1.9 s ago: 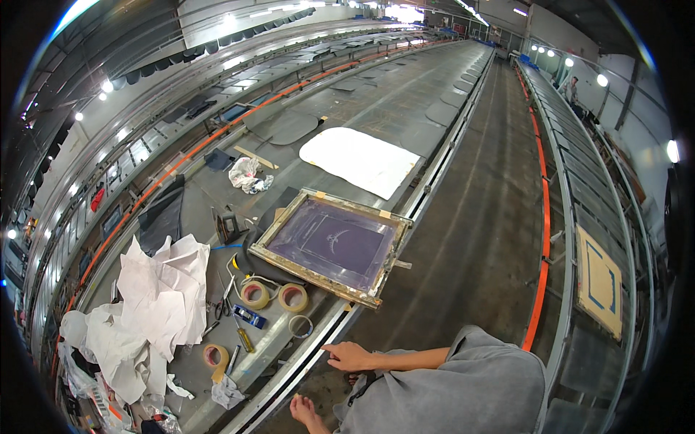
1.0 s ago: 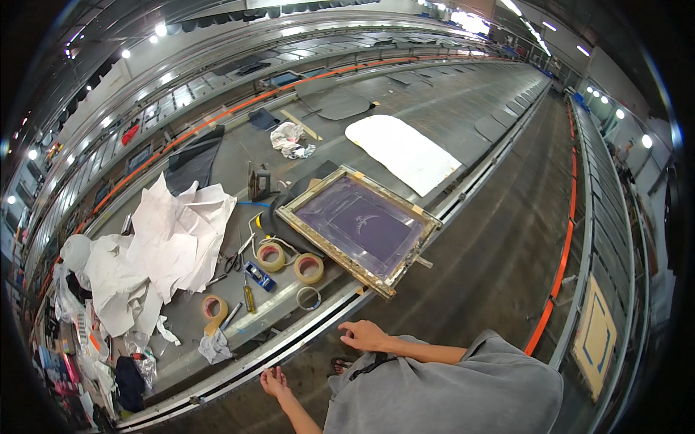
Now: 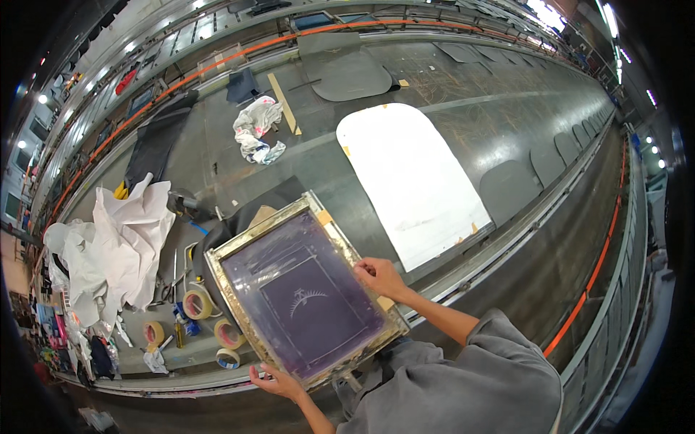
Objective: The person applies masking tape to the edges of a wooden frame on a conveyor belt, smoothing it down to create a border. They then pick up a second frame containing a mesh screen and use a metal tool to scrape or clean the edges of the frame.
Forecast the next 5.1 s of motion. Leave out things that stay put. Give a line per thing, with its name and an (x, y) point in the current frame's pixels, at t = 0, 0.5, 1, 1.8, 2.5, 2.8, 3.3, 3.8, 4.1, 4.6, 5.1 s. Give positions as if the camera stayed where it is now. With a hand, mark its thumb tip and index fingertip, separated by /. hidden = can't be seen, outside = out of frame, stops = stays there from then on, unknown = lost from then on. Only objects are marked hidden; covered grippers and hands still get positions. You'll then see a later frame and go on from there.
wooden screen frame with teal mesh and yellow back: outside outside outside outside outside outside outside outside outside outside (571, 423)
metal T-handle socket wrench: hidden (290, 127) (271, 133) (375, 136) (499, 416) outside outside outside outside outside outside
left hand: (260, 366)/(252, 367) (306, 373)/(298, 376) (326, 371)/(324, 377) (307, 321)/(307, 320) (402, 356)/(399, 352) (449, 389)/(449, 384) outside outside outside unknown
right hand: (356, 269)/(356, 271) (309, 159)/(311, 158) (263, 132)/(269, 134) (390, 176)/(392, 169) (489, 399)/(490, 395) outside outside outside outside outside outside

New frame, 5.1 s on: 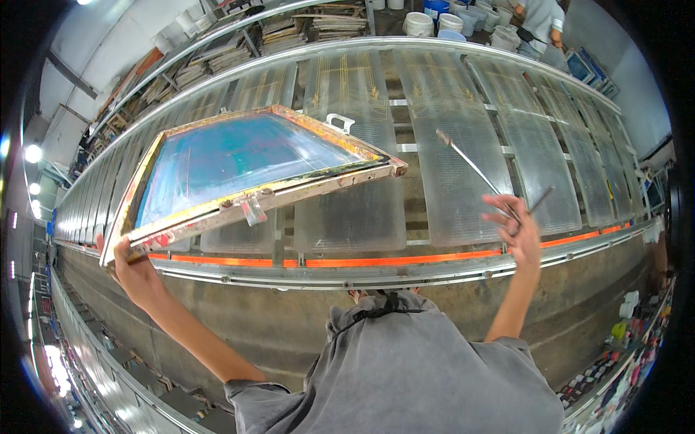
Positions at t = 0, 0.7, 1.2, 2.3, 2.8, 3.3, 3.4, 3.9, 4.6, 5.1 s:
wooden screen frame with teal mesh and yellow back: (250, 168) (257, 197) (280, 206) (352, 191) stops
metal T-handle socket wrench: (485, 179) (386, 208) (427, 184) (469, 232) (473, 213) (347, 267) (340, 268) (315, 272) (335, 278) (324, 277)
left hand: (120, 240)/(103, 230) (146, 312)/(174, 287) (203, 293)/(206, 300) (259, 245)/(263, 262) (264, 242)/(267, 261) (264, 243)/(270, 258) (264, 243)/(270, 257) (266, 233)/(260, 218) (337, 287)/(324, 269) (335, 285)/(315, 277)
right hand: (523, 199)/(498, 203) (398, 165)/(378, 178) (434, 178)/(418, 181) (471, 248)/(472, 246) (492, 217)/(496, 219) (359, 278)/(370, 276) (349, 280)/(361, 277) (320, 290)/(331, 275) (348, 293)/(347, 282) (340, 290)/(337, 278)

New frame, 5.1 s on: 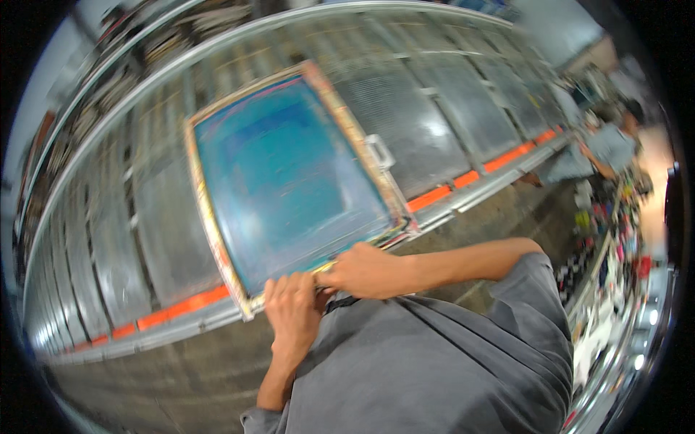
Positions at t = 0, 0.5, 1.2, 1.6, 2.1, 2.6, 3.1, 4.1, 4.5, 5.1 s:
metal T-handle socket wrench: (319, 284) (325, 275) (326, 285) (325, 274) (330, 265) (336, 255) (357, 258) (357, 246) (340, 270) (309, 285)
left hand: (334, 288)/(312, 290) (328, 284)/(308, 301) (339, 272)/(339, 273) (331, 269)/(328, 271) (344, 276)/(339, 270) (340, 278)/(337, 265) (360, 267)/(359, 261) (354, 258)/(353, 254) (294, 278)/(291, 261) (229, 295)/(231, 282)
right hand: (339, 290)/(331, 279) (314, 268)/(321, 256) (323, 241)/(324, 201) (324, 298)/(333, 256) (335, 294)/(329, 267) (308, 310)/(307, 290) (380, 290)/(344, 264) (359, 262)/(339, 239) (373, 273)/(359, 264) (338, 286)/(325, 279)

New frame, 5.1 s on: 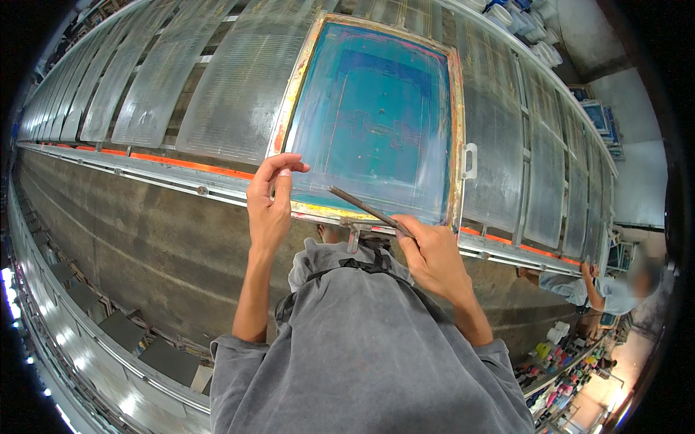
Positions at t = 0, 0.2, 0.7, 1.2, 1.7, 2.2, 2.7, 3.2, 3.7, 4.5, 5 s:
metal T-handle socket wrench: (375, 215) (370, 212) (355, 227) (358, 221) (354, 214) (372, 220) (389, 237) (359, 203) (351, 235) (347, 240) (397, 229)
left hand: (286, 169)/(298, 158) (283, 169)/(298, 158) (361, 242)/(356, 209) (346, 228)/(343, 188) (363, 235)/(341, 198) (395, 257)/(385, 261) (390, 243)/(389, 239) (386, 240)/(388, 232) (378, 234)/(379, 230) (383, 231)/(380, 222) (384, 235)/(385, 227)
right hand: (403, 234)/(395, 220) (399, 239)/(392, 217) (372, 260)/(365, 223) (365, 250)/(372, 209) (356, 238)/(371, 232) (338, 167)/(317, 160) (380, 201)/(379, 162) (386, 271)/(372, 255) (392, 250)/(376, 229) (391, 238)/(362, 223) (401, 244)/(395, 225)

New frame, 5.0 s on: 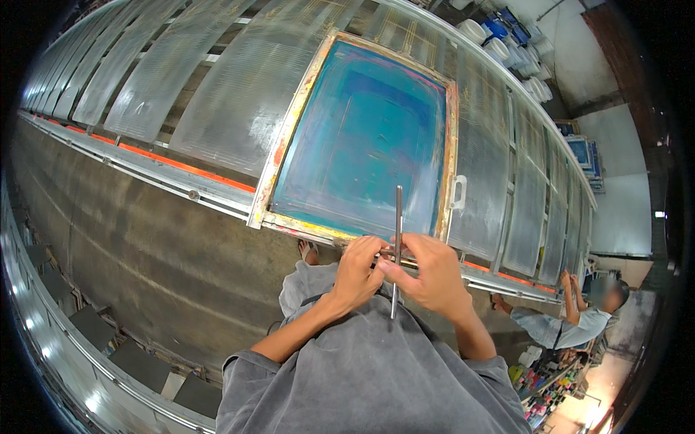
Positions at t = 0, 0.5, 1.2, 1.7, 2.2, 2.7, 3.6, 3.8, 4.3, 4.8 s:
wooden screen frame with teal mesh and yellow back: (364, 139) (364, 139) (364, 139) (365, 152) (375, 145) (374, 124) (391, 110) (374, 113) stops
metal T-handle socket wrench: (395, 253) (381, 259) (578, 279) (536, 188) (404, 146) (377, 223) (399, 225) (363, 211) hidden hidden
left hand: (381, 258)/(382, 250) (388, 258)/(386, 253) (326, 221)/(309, 193) (266, 198)/(251, 190) (262, 190)/(268, 205) (262, 155)/(268, 172) (299, 150)/(289, 168) (273, 150)/(271, 166) (274, 136)/(266, 149) (266, 138)/(263, 156)
right hand: (399, 268)/(395, 249) (401, 265)/(401, 233) (617, 275)/(583, 297) (526, 220)/(531, 197) (454, 162)/(443, 157) (405, 201)/(383, 207) (414, 213)/(405, 212) (416, 194)/(397, 189) (465, 154)/(465, 152) (454, 173)/(453, 169)

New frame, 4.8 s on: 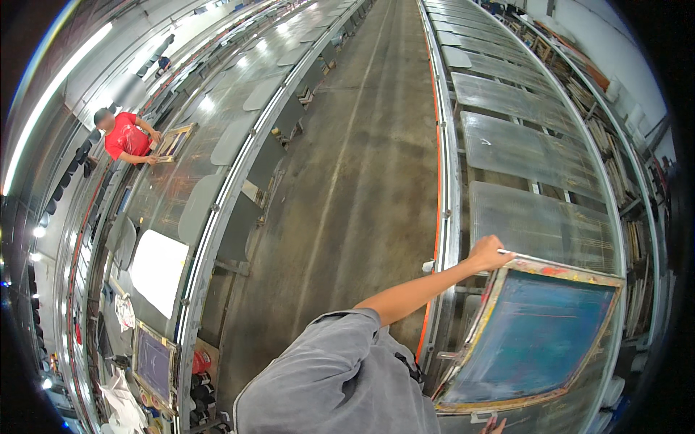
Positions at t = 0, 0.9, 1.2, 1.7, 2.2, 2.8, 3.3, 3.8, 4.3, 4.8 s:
wooden screen frame with teal mesh and yellow back: (532, 336) (531, 333) (531, 315) (522, 325) (514, 324) (512, 386) (509, 394) (508, 327) (511, 328) (520, 327)
metal T-handle socket wrench: hidden hidden (485, 414) (485, 419) (479, 426) outside outside (497, 428) (498, 419) (499, 416)
left hand: (513, 257)/(498, 259) (541, 233)/(526, 234) (514, 220)/(515, 214) (501, 227)/(488, 237) (501, 260)/(489, 247) (503, 309)/(504, 296) (504, 313)/(514, 300) (500, 265)/(501, 258) (498, 262)/(498, 252) (494, 262)/(501, 247)
right hand: (504, 417)/(503, 417) (489, 418)/(492, 414) (496, 412)/(490, 414) (500, 412)/(491, 415) (489, 417)/(478, 426) outside outside (498, 421)/(484, 431) (498, 413)/(487, 422) (496, 415)/(489, 420)

